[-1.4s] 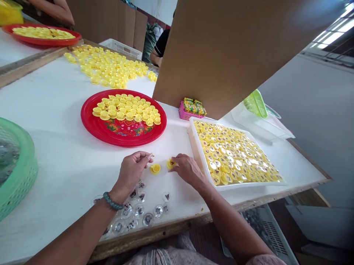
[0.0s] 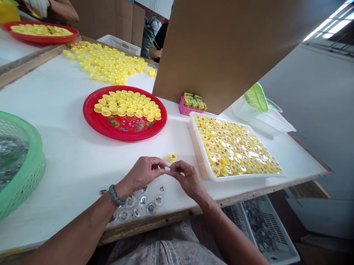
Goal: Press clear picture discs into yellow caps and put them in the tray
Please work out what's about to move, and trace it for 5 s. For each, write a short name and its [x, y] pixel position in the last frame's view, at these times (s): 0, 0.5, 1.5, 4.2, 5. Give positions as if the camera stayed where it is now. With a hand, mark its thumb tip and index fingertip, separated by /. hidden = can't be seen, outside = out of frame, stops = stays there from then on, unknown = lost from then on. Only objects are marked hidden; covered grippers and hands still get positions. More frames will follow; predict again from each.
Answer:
clear picture disc: [168, 169] [169, 162] [166, 158] hidden [162, 198]
left hand: [167, 169]/[167, 168] [168, 165]/[164, 160] [165, 159]/[159, 155] unknown
right hand: [170, 172]/[171, 171] [173, 166]/[177, 151] [169, 159]/[171, 160] [154, 216]/[150, 200] [168, 192]/[161, 192]

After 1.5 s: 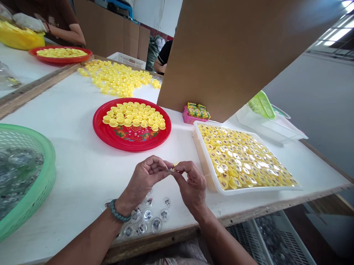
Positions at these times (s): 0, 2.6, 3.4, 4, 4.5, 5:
yellow plastic cap: hidden [161, 173] [161, 173] [159, 165] [157, 168] [157, 168]
clear picture disc: [171, 170] hidden [167, 213] [170, 188] [168, 179] [160, 162]
right hand: [175, 171]/[177, 173] [159, 234]/[155, 215] [174, 206]/[167, 206] [174, 190]/[169, 191] [169, 179]/[170, 178] [159, 167]/[157, 157]

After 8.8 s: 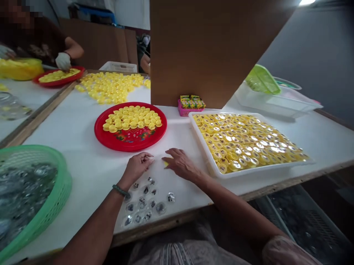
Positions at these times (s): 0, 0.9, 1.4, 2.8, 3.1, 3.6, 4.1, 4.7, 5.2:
yellow plastic cap: [165, 163] [172, 155] stops
yellow plastic cap: hidden hidden [137, 127] hidden hidden [151, 169] [152, 167] [153, 167] [162, 161]
clear picture disc: hidden hidden [158, 172] [160, 161] [161, 164] [156, 161] [160, 165] [155, 166] [160, 162]
left hand: [154, 160]/[152, 157] [130, 124]/[130, 120] [136, 128]/[135, 126] [158, 162]/[157, 160] [160, 164]/[159, 164] [155, 160]/[154, 157] [143, 166]/[147, 159] [147, 165]/[153, 163] [143, 161]/[146, 160]
right hand: [166, 168]/[162, 160] [154, 190]/[150, 188] [159, 180]/[155, 169] [162, 162]/[163, 155] [162, 163]/[161, 158] [156, 166]/[153, 158] [158, 168]/[153, 161] [155, 168]/[153, 169] [160, 168]/[156, 163]

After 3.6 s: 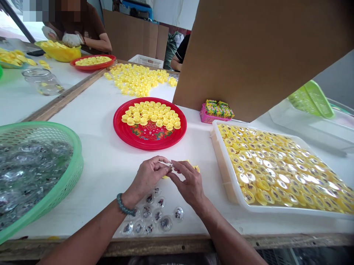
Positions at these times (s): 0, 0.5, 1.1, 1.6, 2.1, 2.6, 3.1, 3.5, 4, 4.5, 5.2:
yellow plastic cap: [165, 177] [165, 173] [165, 172] [176, 168] [179, 166] stops
yellow plastic cap: hidden hidden hidden hidden hidden hidden [138, 128] [139, 126] [159, 167] hidden hidden
clear picture disc: [170, 166] [173, 171] [167, 170] [173, 168] [179, 166] [179, 166] [179, 166] [179, 166] [179, 166] hidden hidden
clear picture disc: hidden hidden hidden hidden hidden [160, 196] [164, 192] [163, 191] [170, 179] [171, 171] [163, 167]
left hand: [172, 167]/[170, 163] [156, 169]/[162, 163] [160, 169]/[166, 168] [157, 164]/[160, 163] [139, 127]/[139, 125] [134, 124]/[132, 119] [135, 131]/[134, 128] [140, 127]/[139, 122] [163, 169]/[163, 166] [174, 171]/[174, 173] [167, 169]/[166, 166]
right hand: [171, 173]/[170, 164] [172, 176]/[168, 167] [168, 175]/[165, 174] [174, 177]/[170, 170] [159, 194]/[154, 196] [162, 200]/[160, 197] [166, 196]/[164, 194] [167, 195]/[164, 194] [173, 185]/[175, 175] [173, 176]/[175, 167] [165, 174]/[165, 164]

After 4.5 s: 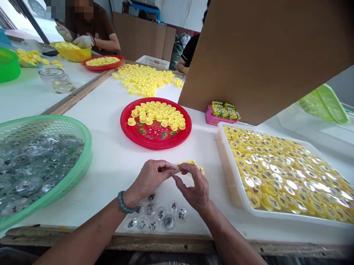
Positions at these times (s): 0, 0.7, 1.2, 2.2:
yellow plastic cap: hidden hidden [162, 168] [167, 176]
clear picture disc: [176, 170] [168, 165] [169, 169] [169, 175]
left hand: [179, 170]/[179, 172] [172, 167]/[171, 165] [159, 161]/[164, 161] [168, 172]/[168, 171]
right hand: [178, 176]/[180, 167] [169, 172]/[170, 163] [168, 174]/[167, 165] [169, 178]/[164, 175]

